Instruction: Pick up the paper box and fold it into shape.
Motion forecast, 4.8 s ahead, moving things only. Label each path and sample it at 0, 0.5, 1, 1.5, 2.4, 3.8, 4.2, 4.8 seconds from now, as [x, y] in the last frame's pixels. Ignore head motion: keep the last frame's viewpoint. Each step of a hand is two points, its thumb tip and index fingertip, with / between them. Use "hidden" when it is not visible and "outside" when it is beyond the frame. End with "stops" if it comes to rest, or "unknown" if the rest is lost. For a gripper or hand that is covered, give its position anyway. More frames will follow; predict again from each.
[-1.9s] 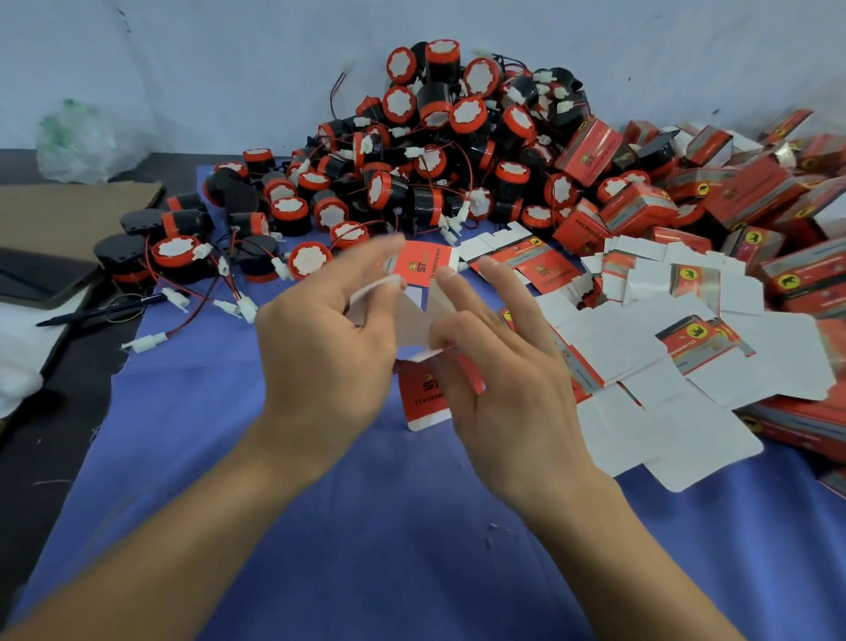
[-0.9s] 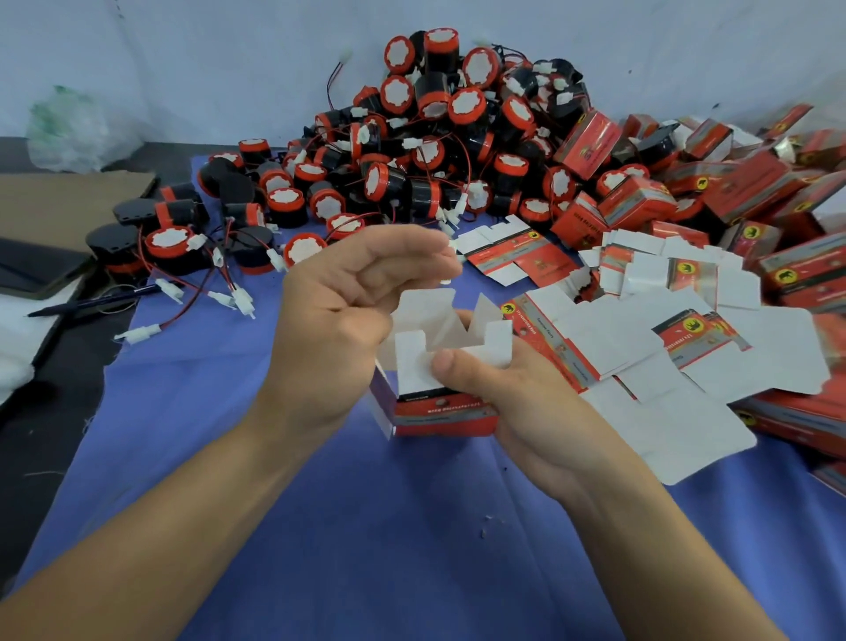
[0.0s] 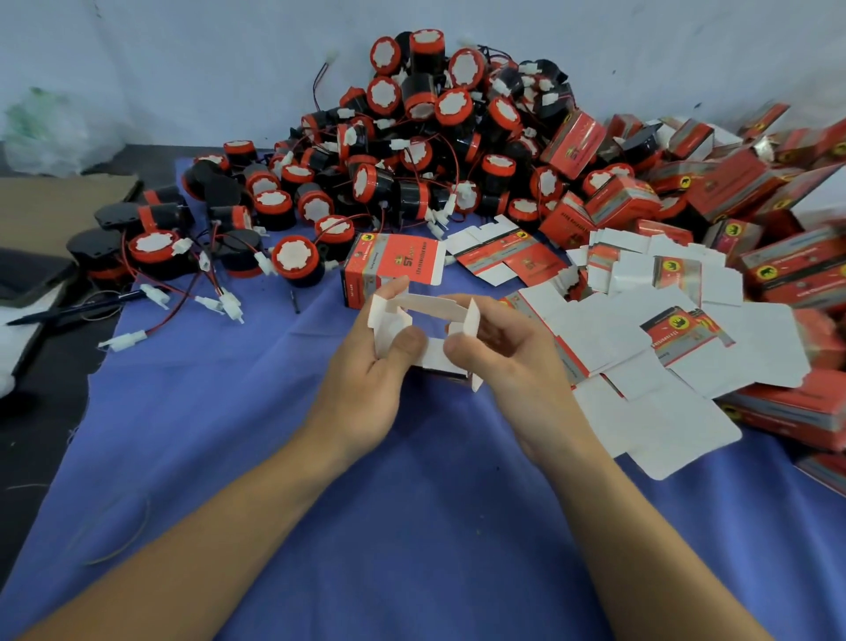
red paper box: [426, 338] [448, 352] [463, 359] [439, 371] [442, 372] [442, 394] [409, 337] [371, 316]
left hand: [414, 328]/[409, 279] [427, 338]/[430, 264] [438, 342]/[446, 290] [405, 347]/[430, 339] [434, 362]/[437, 326] [397, 310]/[417, 310] [378, 315]/[386, 283] [347, 308]/[349, 256]
right hand: [450, 343]/[433, 309] [457, 345]/[442, 301] [462, 334]/[439, 319] [460, 340]/[440, 332] [454, 335]/[426, 327] [446, 335]/[433, 311] [422, 378]/[379, 343] [530, 309]/[529, 261]

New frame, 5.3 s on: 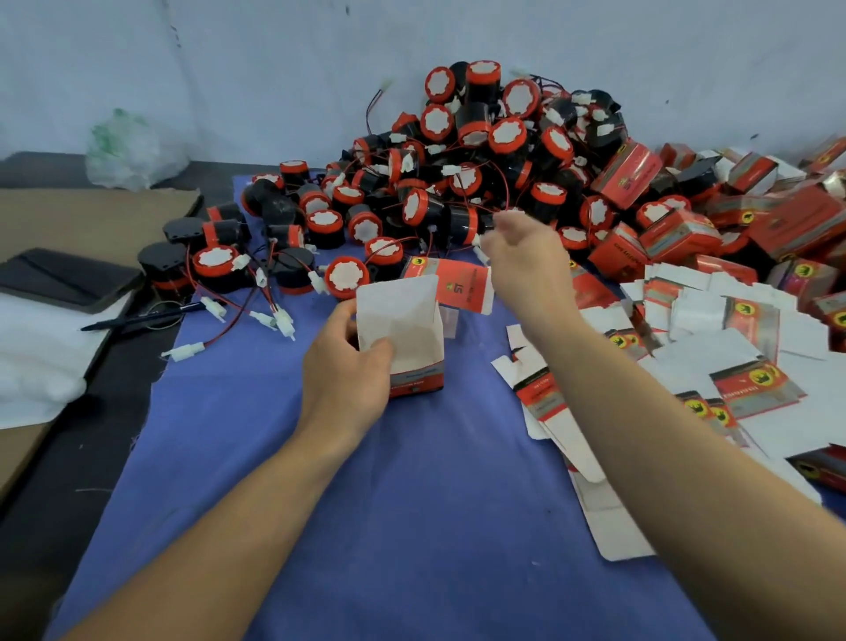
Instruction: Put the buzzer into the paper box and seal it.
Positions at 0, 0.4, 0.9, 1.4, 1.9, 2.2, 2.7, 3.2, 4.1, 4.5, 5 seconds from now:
red paper box: [402, 341] [422, 348] [430, 355] [430, 355] [446, 369] [434, 398] [434, 376] [462, 370] [458, 370] [450, 367] [448, 367]
red and black wired buzzer: [464, 223] [455, 230] [456, 231] [506, 179] [505, 275] [445, 345] [424, 350] [479, 372] [444, 374] [433, 373] [434, 373]
left hand: [380, 339]/[379, 299] [396, 347]/[416, 320] [406, 351]/[427, 326] [402, 351]/[420, 317] [421, 336]/[446, 347] [402, 327]/[445, 315] [422, 369]/[432, 310] [450, 401]/[456, 308] [452, 361]/[453, 314] [443, 360]/[434, 315] [447, 360]/[436, 316]
right hand: [491, 237]/[491, 219] [442, 242]/[463, 229] [438, 253]/[462, 230] [478, 183]/[503, 177] [496, 317]/[471, 201] [446, 378]/[434, 310] [420, 384]/[437, 341] [523, 362]/[519, 359] [500, 388]/[500, 402] [536, 378]/[509, 331] [491, 372]/[478, 380]

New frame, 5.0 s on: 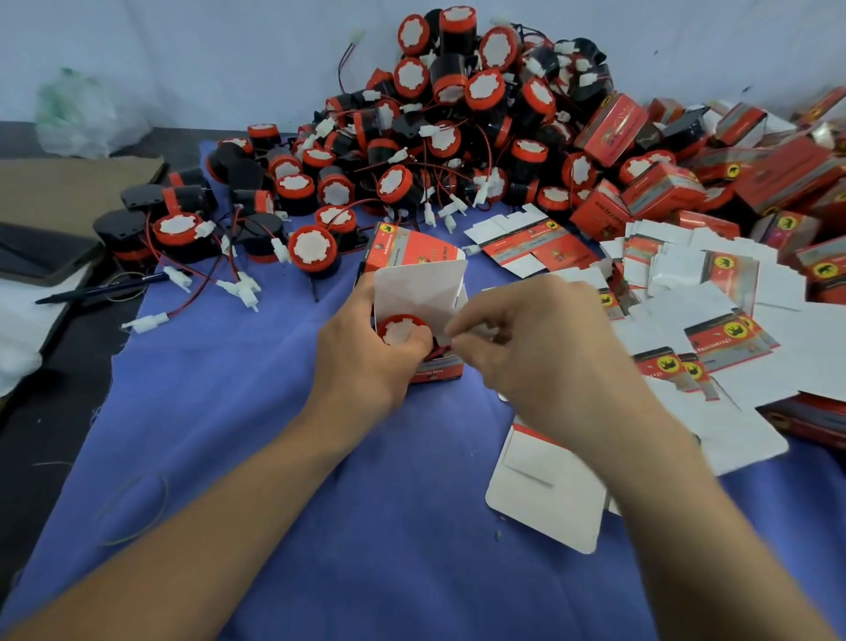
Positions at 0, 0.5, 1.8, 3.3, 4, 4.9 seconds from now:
red paper box: [422, 330] [424, 333] [428, 337] [433, 362] stops
left hand: [420, 324]/[408, 278] [428, 327]/[427, 279] [428, 335]/[416, 277] [418, 372]/[438, 323] [408, 350]/[428, 325] [417, 346]/[433, 336]
right hand: [462, 332]/[448, 340] [475, 325]/[465, 338] [515, 294]/[475, 291] [451, 368]/[434, 326] [450, 350]/[432, 329] [452, 340]/[454, 311]

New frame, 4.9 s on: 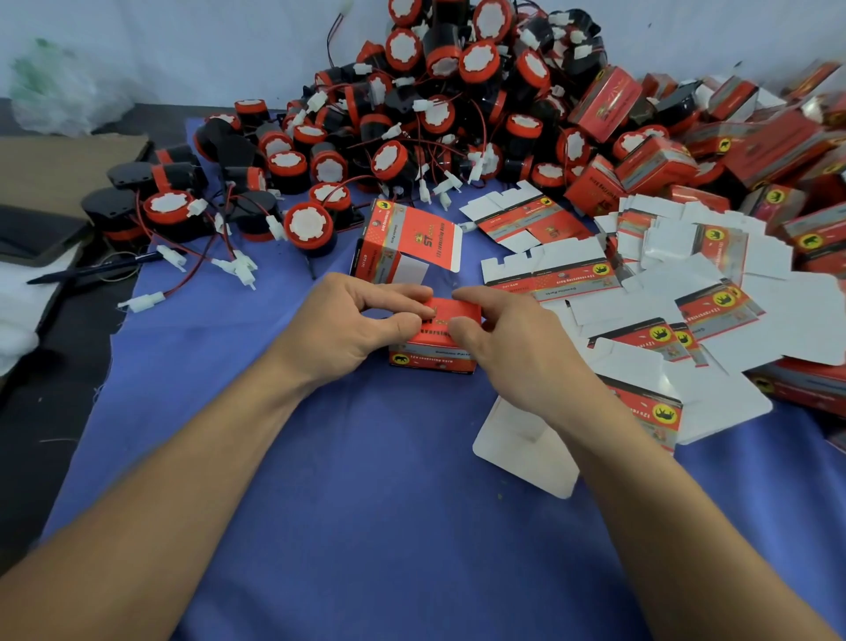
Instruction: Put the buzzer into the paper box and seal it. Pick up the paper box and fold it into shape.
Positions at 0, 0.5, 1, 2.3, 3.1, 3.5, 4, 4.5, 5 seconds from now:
red paper box: [434, 336] [438, 330] [596, 174] hidden hidden hidden hidden hidden hidden
red paper box: hidden hidden hidden [482, 298] [469, 277] [489, 270] [490, 258] [477, 268] [486, 288]
left hand: [417, 320]/[433, 309] [435, 329]/[451, 281] [403, 278]/[412, 249] [440, 258]/[471, 245] [455, 208]/[474, 209] [461, 239]/[517, 236] [452, 247]/[501, 221] [429, 229]/[443, 148] [510, 232]/[451, 175]
right hand: [451, 314]/[452, 286] [431, 354]/[439, 291] [589, 205]/[579, 202] [532, 250]/[544, 229] [450, 266]/[466, 242] [438, 297]/[465, 260] [442, 302]/[497, 236] [478, 274]/[497, 272] [544, 245]/[531, 248]

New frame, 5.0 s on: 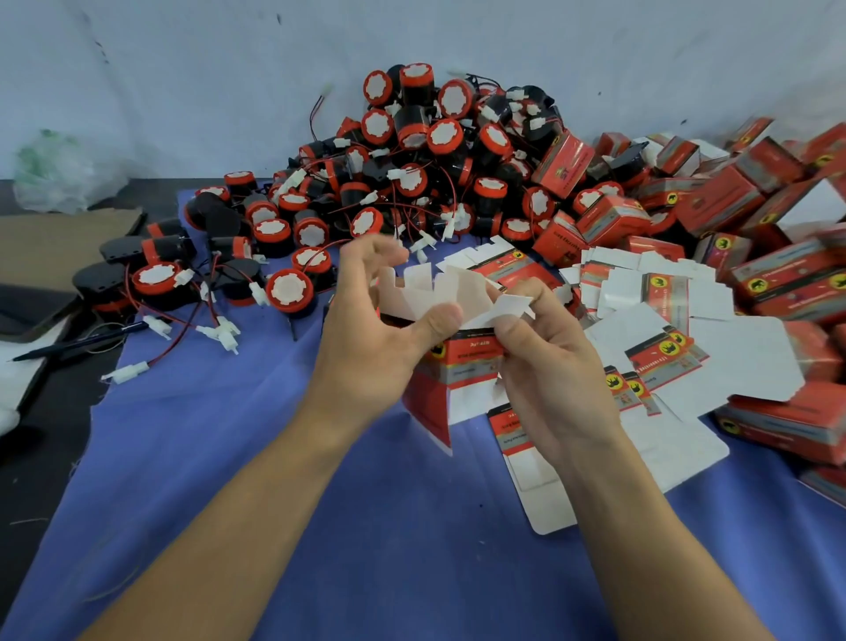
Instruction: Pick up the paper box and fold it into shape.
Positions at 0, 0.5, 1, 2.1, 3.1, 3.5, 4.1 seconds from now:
red paper box: [449, 350] [440, 368] [431, 360] [464, 372] [456, 405] [452, 387] [455, 376]
left hand: [466, 300]/[412, 249] [460, 324]/[454, 296] [396, 312]/[393, 271] [444, 327]/[466, 305] [426, 363]/[457, 355] [433, 347]/[456, 321] [448, 335]/[468, 315]
right hand: [499, 309]/[490, 311] [492, 314]/[485, 319] [442, 345]/[417, 323] [484, 336]/[488, 314] [460, 345]/[445, 360] [471, 353]/[447, 327] [486, 309]/[455, 312]

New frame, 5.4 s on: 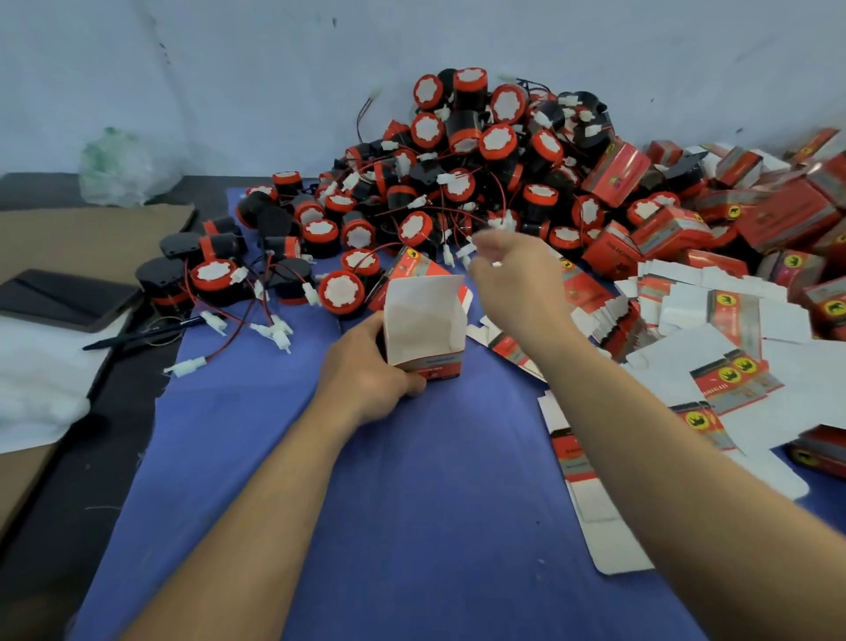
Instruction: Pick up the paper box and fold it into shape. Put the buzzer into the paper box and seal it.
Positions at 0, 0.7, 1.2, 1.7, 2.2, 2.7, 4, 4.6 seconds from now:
red paper box: [426, 332] [427, 333] [456, 345] [445, 362] [465, 360] [464, 355] [478, 355] [469, 355]
red and black wired buzzer: [418, 229] [468, 192] [509, 321] [452, 358] [461, 367] [457, 365] [463, 364] [457, 361]
left hand: [423, 384]/[415, 324] [416, 384]/[411, 329] [454, 401]/[457, 342] [454, 405]/[456, 354] [455, 417]/[475, 353] [467, 359]/[467, 332] [468, 363]/[473, 324] [463, 353]/[468, 318]
right hand: [481, 264]/[472, 246] [483, 210]/[457, 172] [561, 328]/[475, 319] [501, 381]/[443, 358] [493, 383]/[457, 356] [492, 380]/[462, 370] [536, 334]/[532, 343] [517, 374]/[522, 385]

